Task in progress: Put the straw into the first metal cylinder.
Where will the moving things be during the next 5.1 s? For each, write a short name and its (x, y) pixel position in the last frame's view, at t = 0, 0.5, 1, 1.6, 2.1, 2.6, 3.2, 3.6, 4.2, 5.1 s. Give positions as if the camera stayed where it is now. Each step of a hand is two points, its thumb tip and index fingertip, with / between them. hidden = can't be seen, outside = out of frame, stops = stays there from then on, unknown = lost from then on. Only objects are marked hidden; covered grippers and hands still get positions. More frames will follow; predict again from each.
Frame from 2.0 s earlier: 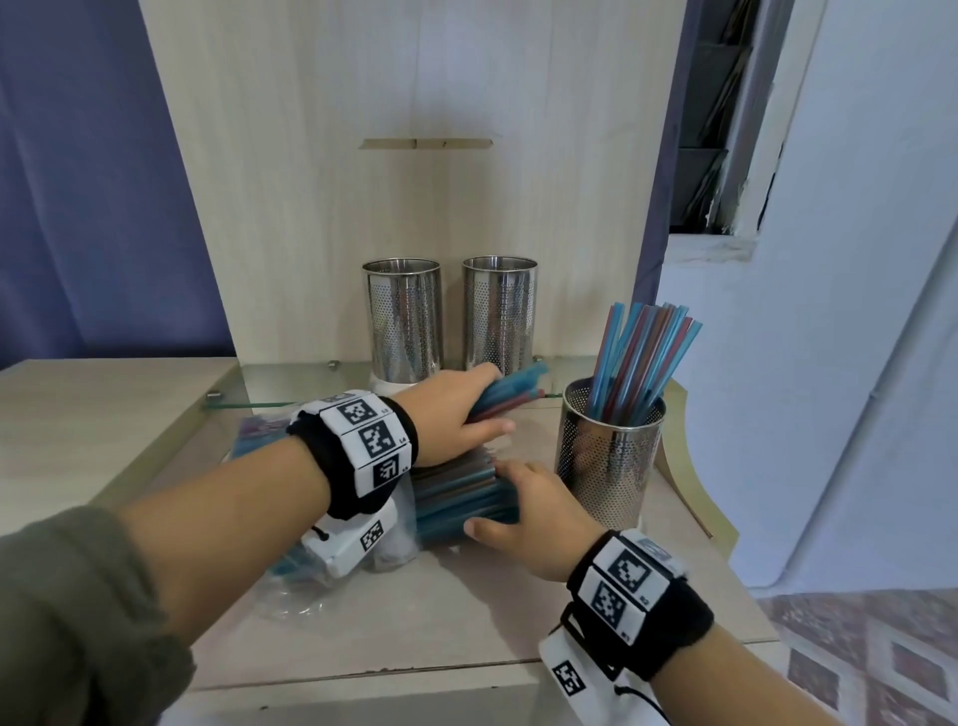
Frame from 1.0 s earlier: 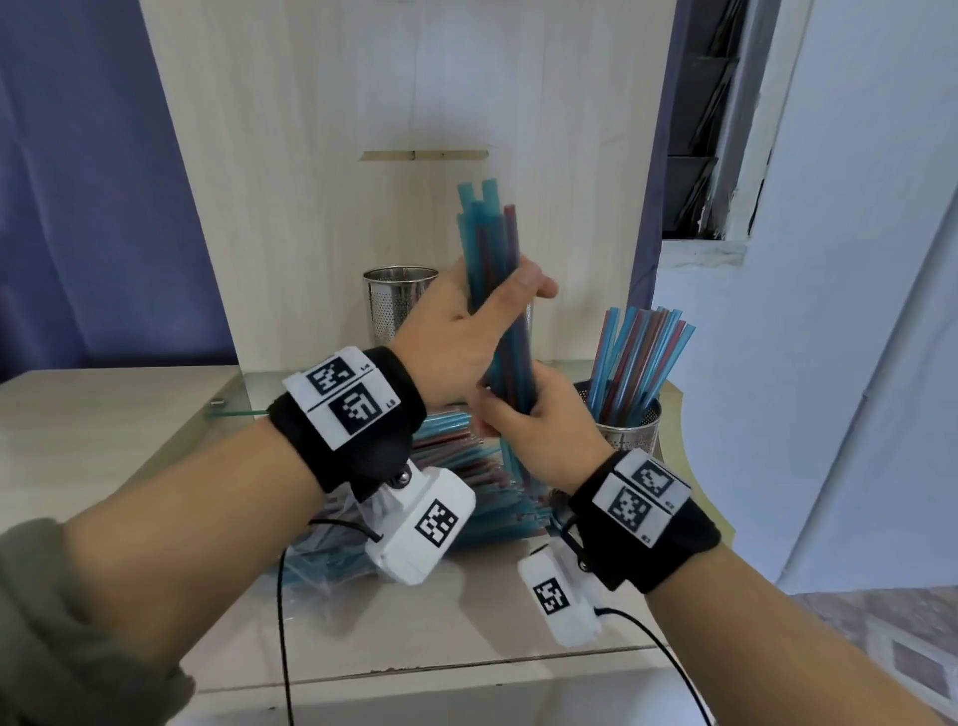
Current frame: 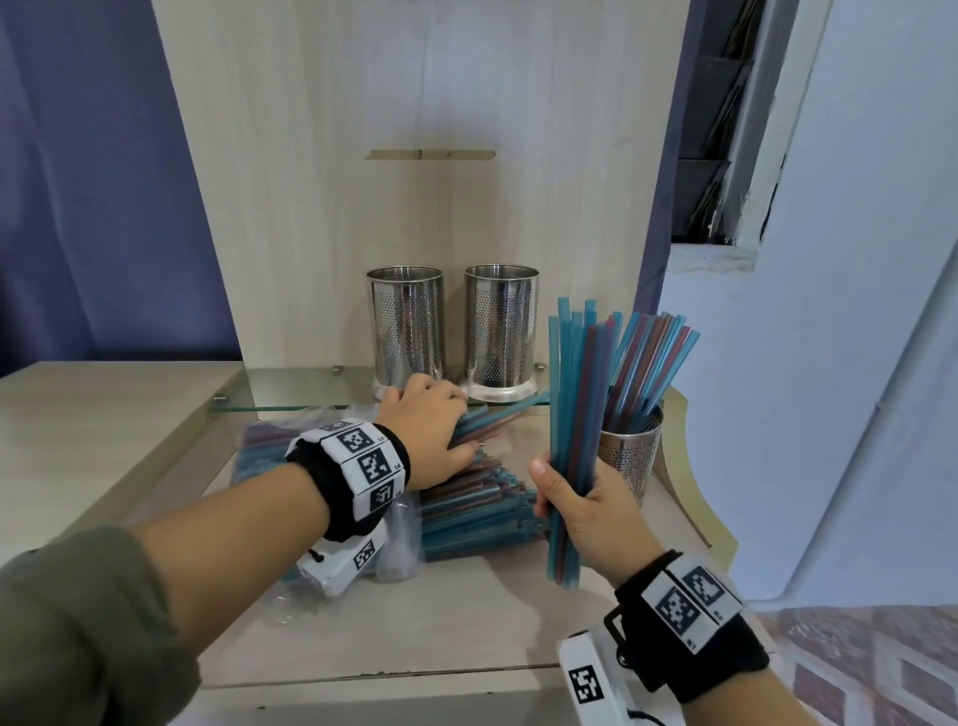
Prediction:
perforated metal cylinder: (627, 461) (627, 461) (627, 461) (627, 461) (627, 461) (627, 461) (627, 461) (627, 461) (625, 481) (618, 490)
bunch of mostly blue straws: (575, 442) (551, 445) (538, 440) (552, 438) (544, 440) (538, 448) (567, 459) (735, 303) (631, 353) (615, 381)
left hand: (480, 439)/(464, 422) (489, 379)/(471, 378) (496, 327)/(492, 333) (465, 266)/(468, 291) (538, 379)/(546, 349) (575, 241)/(526, 129) (573, 345)/(588, 281) (601, 441)/(579, 367) (639, 463)/(591, 385) (641, 471)/(599, 393)
right hand: (532, 462)/(535, 471) (510, 464)/(515, 474) (492, 461)/(498, 464) (513, 456)/(509, 455) (494, 484)/(502, 453) (500, 476)/(504, 475) (518, 467)/(524, 464) (657, 303)/(665, 310) (584, 358)/(594, 343) (618, 367)/(689, 291)

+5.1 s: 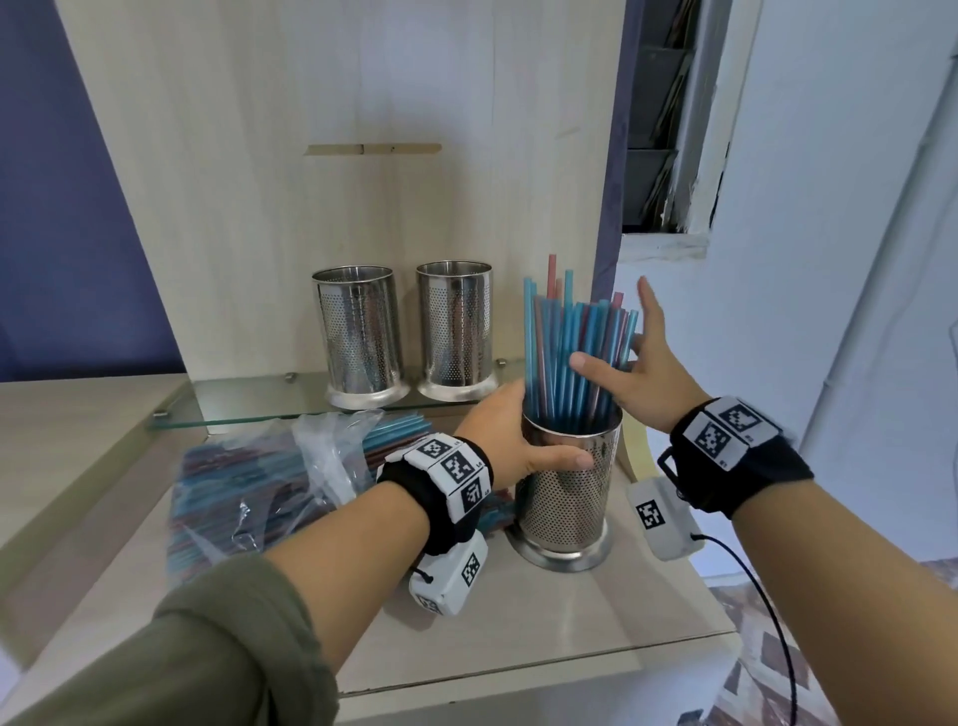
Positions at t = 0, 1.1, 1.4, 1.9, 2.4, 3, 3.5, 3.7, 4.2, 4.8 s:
perforated metal cylinder: (566, 488) (551, 497) (528, 474) stops
clear plastic bag of straws: (307, 486) (327, 508) (332, 518) (332, 518) (322, 510) (305, 543) stops
bunch of blue and red straws: hidden hidden hidden hidden hidden (429, 405) (410, 419) (380, 393) (367, 313) (365, 306)
left hand: (596, 464)/(554, 387) (427, 469)/(427, 456) (367, 426)/(377, 417) (356, 453)/(371, 438) (421, 511)/(394, 467) (444, 433)/(424, 425) (422, 448)/(424, 432) (402, 415)/(395, 408) (402, 291)/(402, 295) (395, 234)/(397, 265)
right hand: (570, 360)/(637, 280) (541, 468)/(593, 389) (547, 414)/(647, 332) (469, 328)/(448, 349) (530, 355)/(515, 404) (517, 417)/(498, 453) (466, 430)/(465, 401) (430, 436)/(424, 407) (412, 443)/(400, 419) (476, 337)/(447, 326)

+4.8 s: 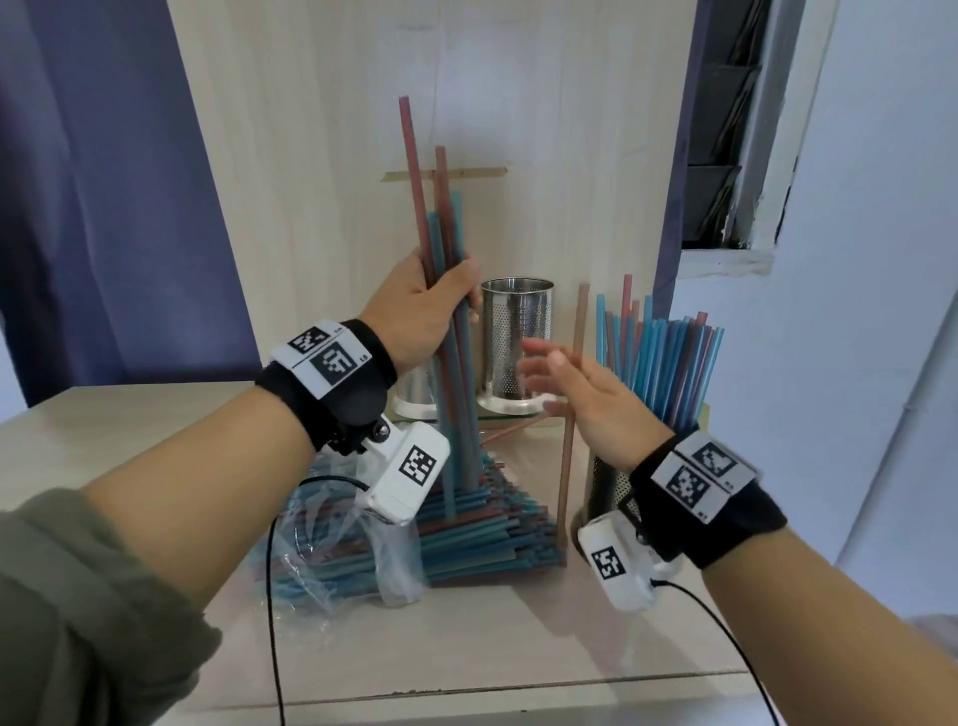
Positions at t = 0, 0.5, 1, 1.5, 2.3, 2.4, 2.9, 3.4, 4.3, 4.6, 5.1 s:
clear plastic bag of straws: (401, 539) (401, 539) (401, 539) (401, 539) (401, 539) (401, 539) (396, 526) (405, 527) (427, 505) stops
bunch of blue and red straws: (448, 322) (543, 363) (585, 396) (617, 424) (611, 434) (604, 428) (624, 427) (604, 450) (560, 454) (604, 432) (577, 462)
left hand: (477, 256)/(479, 284) (569, 304)/(569, 285) (593, 230)/(545, 200) (583, 274)/(591, 238) (518, 406)/(516, 404) (546, 446)/(543, 438) (464, 588)/(451, 494) (492, 470)/(471, 464) (504, 268)/(500, 281) (530, 301)/(533, 326) (574, 388)/(586, 374)
right hand: (549, 353)/(519, 342) (517, 396)/(523, 364) (547, 410)/(560, 394) (575, 418)/(580, 414) (560, 428)/(566, 421) (556, 415)/(554, 405) (578, 424)/(574, 419) (556, 444)/(556, 447) (521, 431)/(524, 442) (557, 425)/(549, 414) (537, 485)/(545, 429)

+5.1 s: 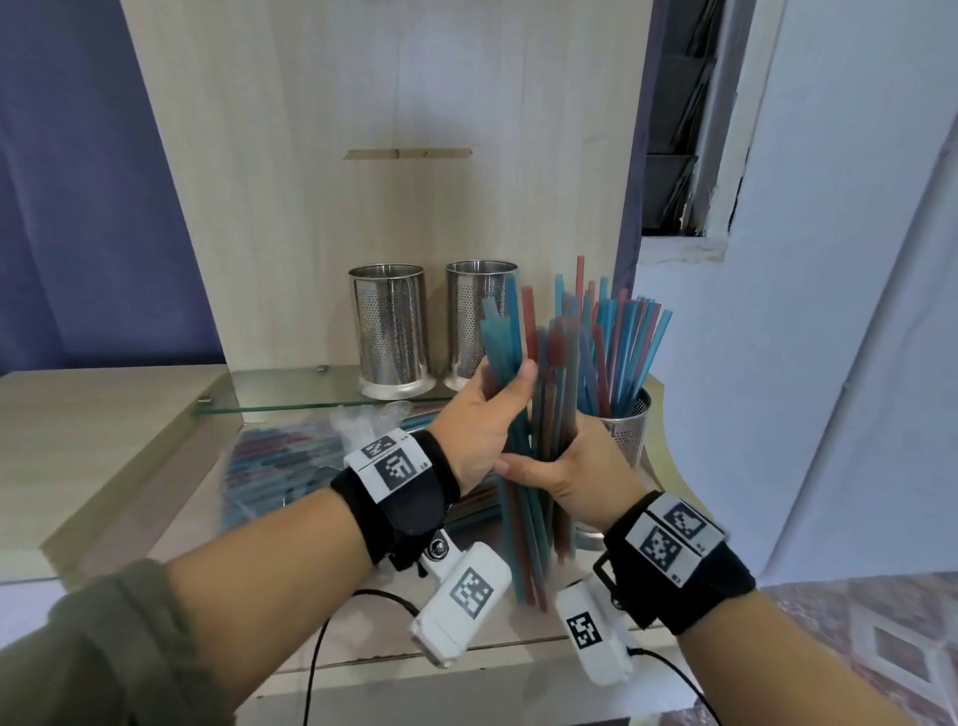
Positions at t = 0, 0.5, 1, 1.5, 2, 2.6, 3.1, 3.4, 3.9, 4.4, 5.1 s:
perforated metal cylinder: (621, 442) (621, 442) (621, 442) (602, 470) (601, 476) (594, 484) (592, 481) (591, 483) (589, 484) (588, 477) (574, 468)
bunch of blue and red straws: (536, 434) (543, 433) (552, 439) (733, 250) (649, 307) (598, 357) (594, 365) (596, 368) (596, 368) (596, 368) hidden
left hand: (531, 362)/(544, 350) (591, 365)/(557, 231) (611, 380)/(615, 295) (596, 450)/(557, 342) (631, 439)/(572, 332) (627, 446)/(555, 335) (615, 451)/(556, 340) (612, 453)/(556, 341) (608, 453)/(552, 346) (538, 485)/(500, 370) (424, 523)/(419, 440)
right hand: (497, 456)/(506, 403) (502, 446)/(510, 438) (509, 442)/(518, 435) (661, 242)/(675, 235) (613, 298)/(627, 287) (582, 302)/(672, 231) (584, 302)/(579, 269) (585, 300)/(599, 201) (580, 295)/(570, 242) (582, 467)/(618, 369) (567, 448)/(609, 373)

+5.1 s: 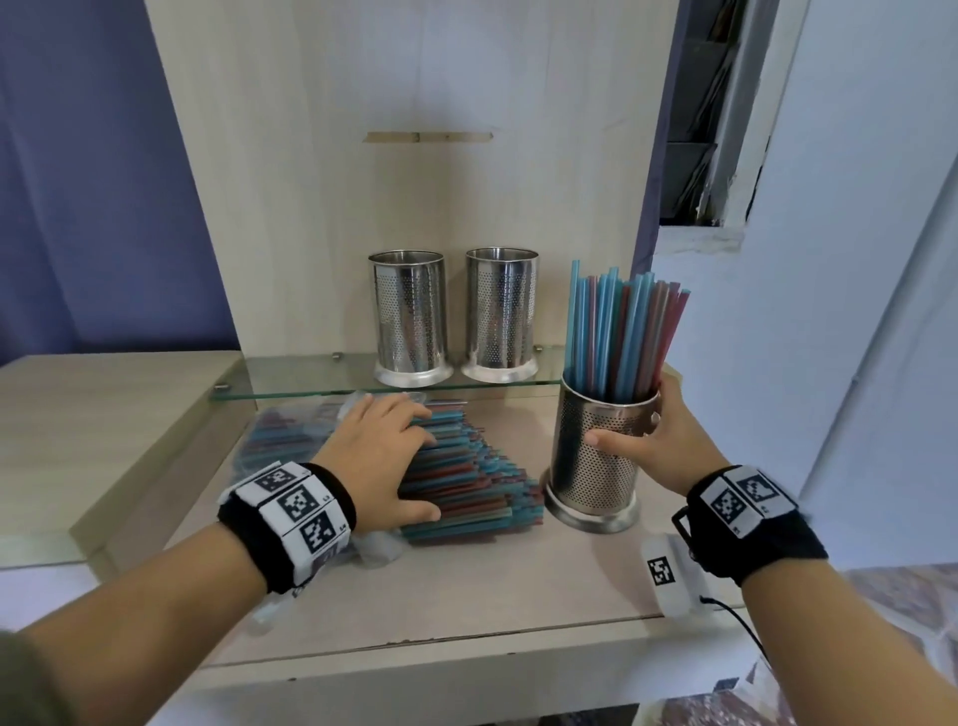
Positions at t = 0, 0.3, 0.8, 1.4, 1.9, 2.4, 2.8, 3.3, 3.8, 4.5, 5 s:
perforated metal cylinder: (599, 457) (600, 456) (611, 454) (612, 453) (612, 449) (613, 451) (658, 426) stops
clear plastic bag of straws: (382, 472) (392, 473) (415, 463) (415, 457) (450, 466) (450, 466) (450, 466) (400, 474) (387, 465) (413, 490) (413, 490)
bunch of mostly red straws: hidden hidden (492, 424) (482, 478) (498, 377) (490, 267) (506, 327) (594, 403) (602, 405) (596, 406) (590, 367)
left hand: (451, 510)/(443, 428) (463, 485)/(450, 449) (497, 437)/(478, 433) (484, 488)/(467, 467) (518, 388)/(501, 381) (526, 232)/(517, 229) (530, 249)/(535, 288) (481, 479)/(463, 431) (479, 497)/(456, 465) (539, 309)/(526, 315) (508, 191)/(509, 231)
right hand: (592, 437)/(633, 362) (592, 442)/(632, 365) (591, 441)/(632, 364) (590, 441)/(628, 365) (591, 440)/(629, 366) (588, 440)/(628, 361) (503, 417)/(528, 354) (546, 400)/(553, 415) (563, 413)/(566, 430) (553, 408)/(556, 423) (528, 406)/(538, 370)

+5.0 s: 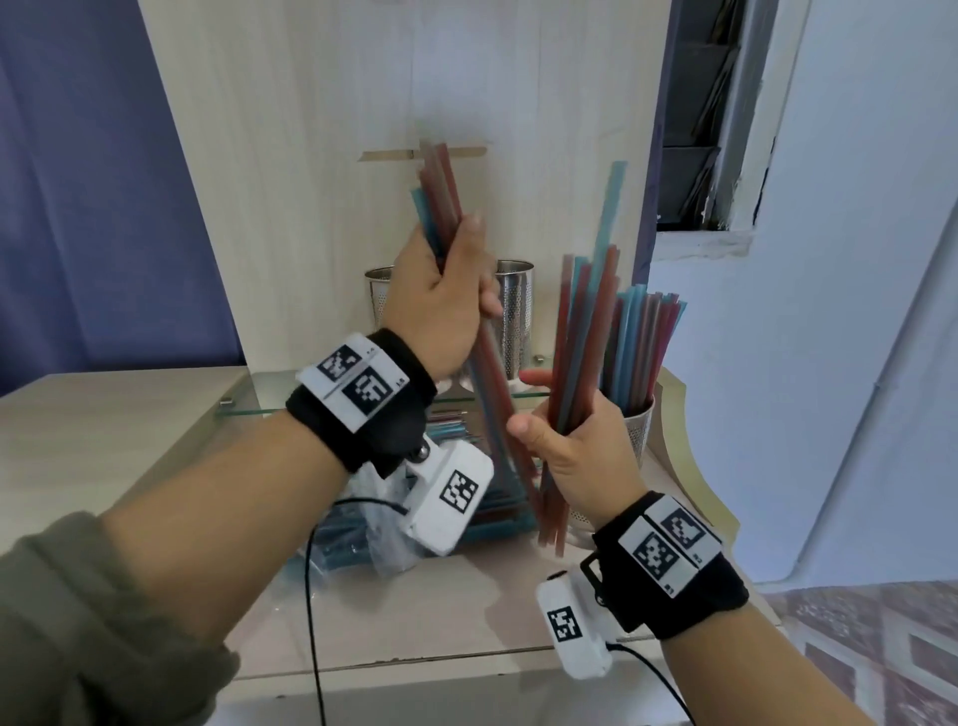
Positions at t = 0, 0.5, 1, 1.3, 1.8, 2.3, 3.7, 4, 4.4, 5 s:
perforated metal cylinder: (626, 442) (626, 442) (626, 442) (626, 442) (626, 442) (618, 466) (604, 475) (602, 477) (596, 475) (592, 477)
clear plastic bag of straws: (392, 512) (392, 512) (392, 512) (392, 512) (392, 512) (392, 512) (392, 512) (392, 512) (392, 512) (375, 500)
bunch of mostly red straws: (575, 382) (538, 385) (549, 425) (559, 419) (778, 189) (646, 291) (611, 360) stops
left hand: (480, 211)/(483, 250) (517, 251)/(530, 264) (555, 328)/(562, 262) (608, 330)/(595, 265) (603, 436)/(564, 349) (630, 441)/(577, 348) (626, 445)/(573, 342) (626, 444)/(569, 344) (604, 443)/(539, 322) (394, 551)/(377, 418)
right hand: (509, 423)/(522, 385) (501, 426)/(505, 426) (502, 436)/(509, 416) (509, 443)/(515, 425) (681, 223)/(687, 223) (595, 313)/(600, 308) (583, 232)/(584, 161) (573, 299)/(545, 278) (614, 389)/(688, 286) (577, 453)/(624, 382)

